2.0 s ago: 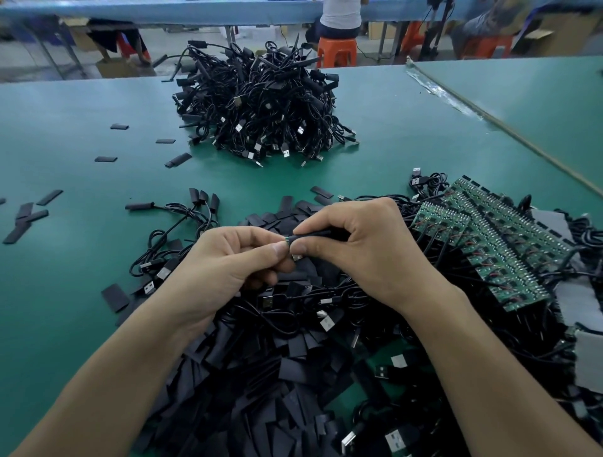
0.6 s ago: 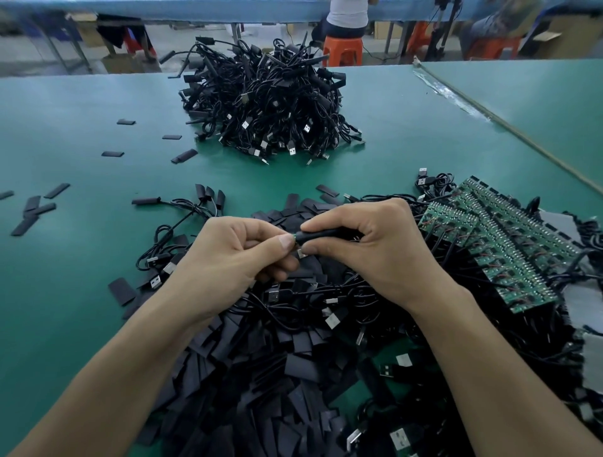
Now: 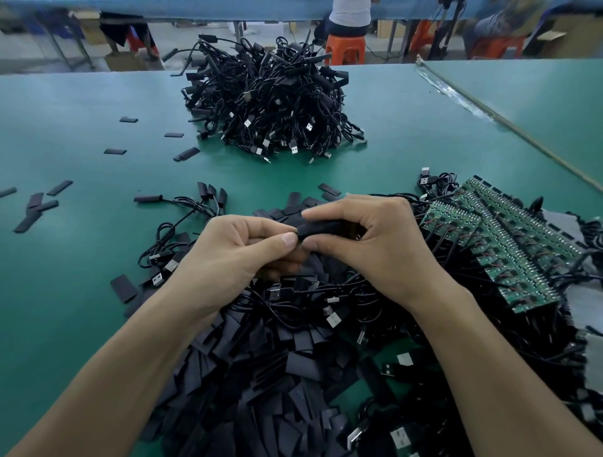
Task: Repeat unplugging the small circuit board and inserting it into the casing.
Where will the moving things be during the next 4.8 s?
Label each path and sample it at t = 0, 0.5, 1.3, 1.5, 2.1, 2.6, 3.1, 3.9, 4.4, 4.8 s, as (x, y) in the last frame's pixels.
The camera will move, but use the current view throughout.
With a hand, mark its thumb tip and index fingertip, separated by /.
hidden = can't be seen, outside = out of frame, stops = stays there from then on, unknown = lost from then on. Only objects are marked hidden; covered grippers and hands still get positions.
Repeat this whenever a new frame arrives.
black sleeve casing: (320, 228) (301, 209) (342, 176) (248, 191) (242, 193) stops
USB cable with small circuit board: (294, 237) (279, 227) (269, 239) (210, 210) (217, 214) (192, 234) stops
small green circuit board panel: (450, 223) (450, 223) hidden hidden hidden (338, 210) (332, 210) (432, 192) (424, 219) (424, 219)
USB cable with small circuit board: hidden hidden hidden hidden hidden (309, 219) (303, 226) (200, 190) (280, 222) (279, 220)
left hand: (294, 238)/(301, 241) (284, 224)/(290, 226) (284, 211)/(283, 230) (204, 183)/(202, 186) (235, 226)/(212, 189) (318, 233)/(311, 234) (325, 243)/(306, 236) (183, 159)/(205, 180) (272, 212)/(281, 224) (266, 215)/(272, 227)
right hand: (303, 241)/(302, 208) (309, 216)/(313, 193) (358, 170)/(361, 161) (370, 180)/(364, 167) (384, 212)/(368, 178) (292, 230)/(310, 218) (307, 212)/(312, 216) (389, 190)/(400, 182) (320, 267)/(336, 253) (322, 258)/(328, 253)

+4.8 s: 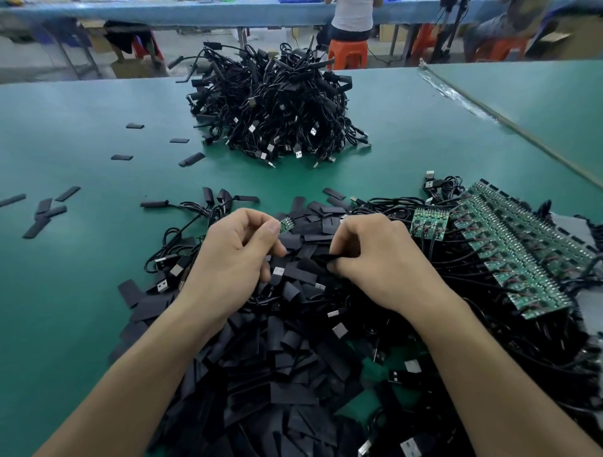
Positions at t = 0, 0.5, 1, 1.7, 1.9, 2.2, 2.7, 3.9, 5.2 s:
USB cable with small circuit board: (284, 225) (271, 237) (267, 215) (276, 224) (285, 230) (283, 232) (283, 225) (301, 229) (300, 237)
black sleeve casing: (328, 258) (314, 240) (286, 242) (308, 238) (315, 238) (317, 239) (325, 225) (333, 228) (329, 235)
left hand: (271, 220)/(276, 232) (300, 232)/(304, 235) (296, 249)/(288, 233) (294, 231)/(290, 248) (296, 234)/(298, 253) (292, 224)/(299, 248) (275, 212)/(301, 218) (289, 231)/(303, 224) (293, 232)/(297, 246)
right hand: (327, 263)/(333, 258) (302, 251)/(299, 257) (313, 280)/(328, 281) (294, 259)/(295, 229) (296, 251)/(292, 229) (299, 250)/(292, 230) (310, 234)/(307, 222) (323, 238)/(318, 218) (318, 243)/(312, 222)

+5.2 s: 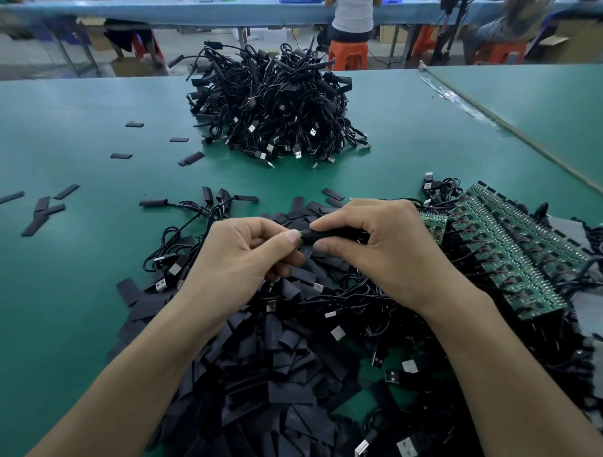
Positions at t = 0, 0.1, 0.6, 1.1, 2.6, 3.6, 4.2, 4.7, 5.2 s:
small green circuit board panel: (433, 225) (433, 225) (433, 225) hidden hidden (327, 213) (323, 212) (367, 203) (424, 202)
USB cable with small circuit board: (300, 237) (299, 236) (299, 240) (287, 229) (205, 202) (179, 231) stops
black sleeve casing: (328, 236) (327, 234) (324, 237) (309, 222) (171, 184) hidden hidden hidden hidden
USB cable with small circuit board: hidden hidden hidden hidden hidden (307, 215) (300, 220) (222, 185) (225, 171)
left hand: (292, 233)/(296, 247) (292, 233)/(296, 246) (291, 236)/(301, 247) (284, 227)/(290, 239) (214, 213)/(201, 171) (338, 253)/(330, 232) (314, 233)/(302, 240) (237, 181)/(248, 193) (217, 175)/(235, 159)
right hand: (317, 244)/(311, 223) (315, 242)/(309, 224) (313, 249)/(308, 222) (324, 215)/(327, 203) (377, 195)/(367, 180) (294, 232)/(316, 216) (304, 211)/(307, 222) (364, 171)/(363, 185) (345, 230)/(332, 211)

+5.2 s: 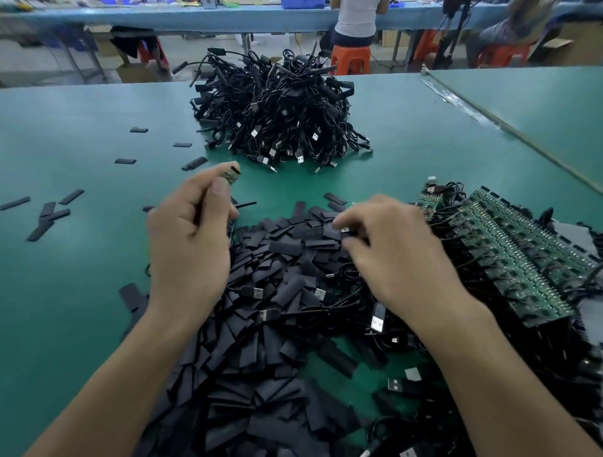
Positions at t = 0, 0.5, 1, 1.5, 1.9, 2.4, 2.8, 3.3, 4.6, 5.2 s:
USB cable with small circuit board: (227, 177) (270, 224) (271, 223) (271, 222) (271, 223) (271, 224) (286, 227) (290, 226) (294, 242) (297, 237)
black sleeve casing: hidden hidden hidden hidden (330, 265) (311, 249) (313, 245) (328, 228) (325, 243) (327, 239)
left hand: (219, 182)/(237, 165) (259, 224)/(273, 213) (261, 223)/(279, 207) (259, 224)/(277, 207) (261, 226)/(278, 210) (283, 234)/(282, 212) (295, 237)/(290, 219) (274, 223)/(291, 220) (293, 240)/(290, 232) (288, 235)/(290, 250)
right hand: (347, 235)/(334, 217) (318, 263)/(326, 250) (321, 260)/(327, 261) (324, 249)/(329, 249) (323, 262)/(322, 259) (313, 245)/(314, 253) (297, 259)/(292, 240) (312, 234)/(311, 215) (309, 255)/(305, 233) (310, 245)/(306, 225)

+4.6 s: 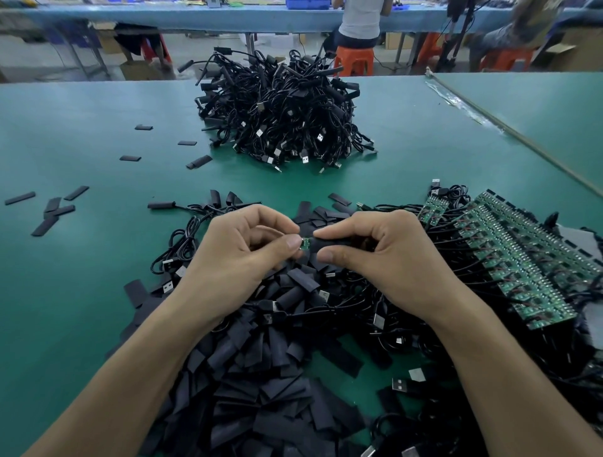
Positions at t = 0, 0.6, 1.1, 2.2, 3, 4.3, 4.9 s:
small green circuit board panel: (432, 210) (432, 210) (432, 210) (432, 210) (432, 210) hidden (320, 216)
USB cable with small circuit board: (302, 242) (304, 238) (301, 241) (298, 237) (280, 235) (190, 245) (190, 245)
black sleeve casing: (333, 244) (334, 239) (332, 241) (320, 227) (326, 209) hidden hidden
left hand: (301, 240)/(298, 232) (296, 235)/(298, 250) (295, 242)/(305, 251) (294, 237)/(303, 249) (305, 240)/(305, 240) (264, 234)/(266, 222) (319, 232)/(319, 249)
right hand: (317, 255)/(313, 233) (318, 245)/(314, 226) (317, 242)/(315, 224) (319, 229)/(334, 210) (337, 209)/(344, 203) (375, 239)/(353, 217) (314, 249)/(318, 189)

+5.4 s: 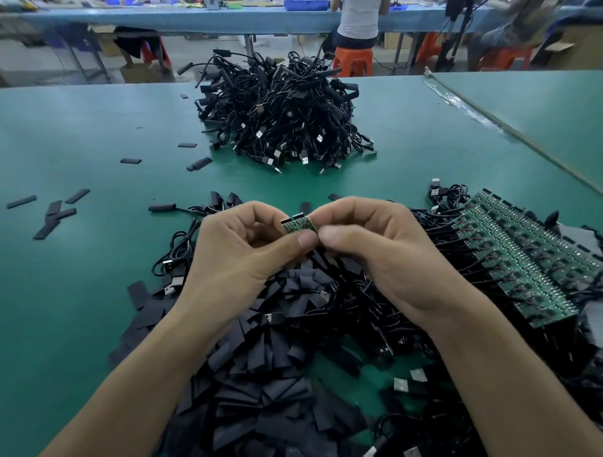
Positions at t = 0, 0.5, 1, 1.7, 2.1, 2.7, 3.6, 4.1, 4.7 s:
small green circuit board panel: (303, 224) (309, 228) (427, 189) (371, 209) stops
USB cable with small circuit board: (293, 227) (295, 232) (192, 203) (270, 200) (287, 214) (295, 220) (300, 243) stops
black sleeve casing: hidden hidden hidden (330, 277) (318, 239) (327, 232) (332, 239) (326, 246) (329, 241)
left hand: (322, 245)/(299, 235) (320, 254)/(300, 247) (176, 158)/(198, 181) (261, 212)/(265, 211) (277, 221)/(286, 221) (284, 222)/(298, 232) (291, 232)/(309, 241) (302, 230)/(309, 262) (299, 240)/(310, 240)
right hand: (317, 237)/(307, 231) (313, 228)/(300, 237) (422, 171)/(425, 180) (326, 275)/(324, 269) (315, 242)/(306, 233) (309, 243)/(311, 218) (316, 254)/(316, 228) (310, 256)/(306, 231) (314, 251)/(315, 226)

